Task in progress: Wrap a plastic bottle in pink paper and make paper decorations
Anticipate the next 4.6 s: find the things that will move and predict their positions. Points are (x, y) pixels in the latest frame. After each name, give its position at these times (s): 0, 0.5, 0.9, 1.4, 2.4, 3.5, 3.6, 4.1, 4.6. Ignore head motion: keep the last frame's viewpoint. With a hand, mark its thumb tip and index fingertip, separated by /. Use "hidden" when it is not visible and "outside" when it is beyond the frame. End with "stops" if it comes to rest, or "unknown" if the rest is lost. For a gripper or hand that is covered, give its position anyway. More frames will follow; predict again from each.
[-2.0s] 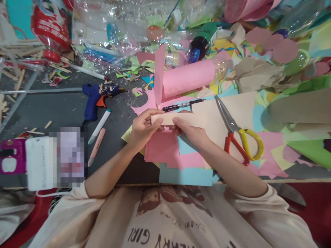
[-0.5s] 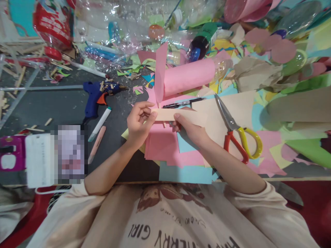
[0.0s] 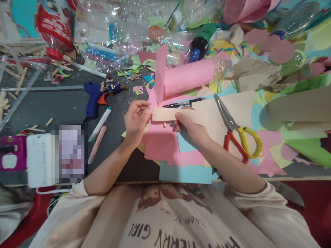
beige paper strip: (177, 115) (177, 115) (174, 120) (172, 116) (165, 117) (165, 117) (165, 118) (164, 115) (164, 115)
left hand: (150, 108)/(150, 108) (156, 110)/(151, 117) (164, 119)/(158, 121) (160, 115)/(156, 117) (155, 115)/(161, 111) (161, 117)/(161, 113) (161, 117)/(161, 113) (159, 115)/(159, 111) (159, 114)/(158, 110)
right hand: (174, 112)/(177, 118) (175, 112)/(177, 119) (171, 116)/(173, 123) (171, 119)/(171, 128) (174, 114)/(177, 121) (175, 112)/(179, 117) (176, 111)/(180, 117) (174, 113)/(177, 120) (175, 113)/(177, 123)

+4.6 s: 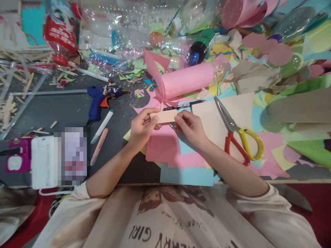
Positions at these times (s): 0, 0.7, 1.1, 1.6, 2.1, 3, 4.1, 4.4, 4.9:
beige paper strip: (164, 117) (166, 119) (167, 119) (167, 117) (167, 121) (172, 115) (181, 116) (172, 125) (162, 130)
left hand: (160, 116)/(159, 113) (163, 120)/(161, 111) (162, 117)/(164, 113) (153, 114)/(160, 115) (165, 122)/(162, 117) (168, 125)/(168, 116) (168, 135)/(176, 129) (165, 128)/(164, 127) (166, 125)/(168, 121)
right hand: (175, 115)/(178, 125) (176, 114)/(179, 122) (178, 113)/(179, 120) (179, 112)/(180, 118) (175, 116)/(179, 122) (175, 114)/(178, 120) (186, 108)/(188, 117) (180, 113)/(185, 122) (197, 115)/(192, 119)

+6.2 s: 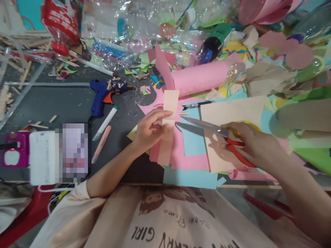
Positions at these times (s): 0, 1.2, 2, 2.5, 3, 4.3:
beige paper strip: (168, 127) (170, 135) (172, 136) (166, 139) (164, 132) (188, 116)
small beige paper offcut: hidden hidden hidden (167, 97) (159, 93) (150, 108)
red and yellow scissors: (226, 132) (213, 131) (215, 134) (246, 138) hidden (254, 136)
left hand: (171, 124)/(172, 116) (173, 130)/(178, 118) (175, 131)/(181, 118) (163, 121)/(170, 107) (156, 117)/(164, 102) (157, 131)/(166, 127)
right hand: (228, 140)/(225, 128) (218, 137)/(209, 127) (220, 137)/(213, 131) (246, 144)/(244, 134) unknown

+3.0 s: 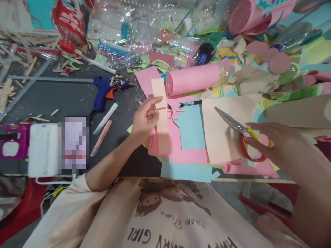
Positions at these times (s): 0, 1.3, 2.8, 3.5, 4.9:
beige paper strip: (162, 127) (185, 113) (174, 124) stops
small beige paper offcut: (159, 91) (149, 105) stops
left hand: (155, 113)/(163, 99) (156, 125)/(164, 122) (174, 142)/(177, 137) (174, 142)/(177, 136) (176, 147)/(178, 139)

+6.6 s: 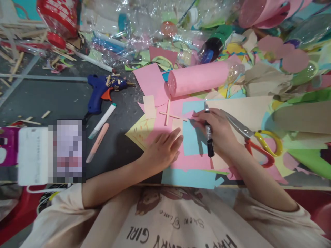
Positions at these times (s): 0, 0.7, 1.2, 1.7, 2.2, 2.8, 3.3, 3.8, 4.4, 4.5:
black pen: (208, 129) (211, 128) (217, 130) (205, 132) (203, 133) (203, 132) (206, 132) (202, 134) (212, 132) (209, 132)
curved pink paper scrap: (190, 115) (242, 89) stops
right hand: (197, 123)/(192, 122) (204, 121)/(182, 111) (186, 120)/(187, 120) (178, 126)/(178, 128) (176, 127)/(176, 131) (176, 127)/(176, 131) (179, 124)/(178, 129) (177, 125)/(177, 130) (183, 121)/(184, 128) (182, 122)/(184, 129)

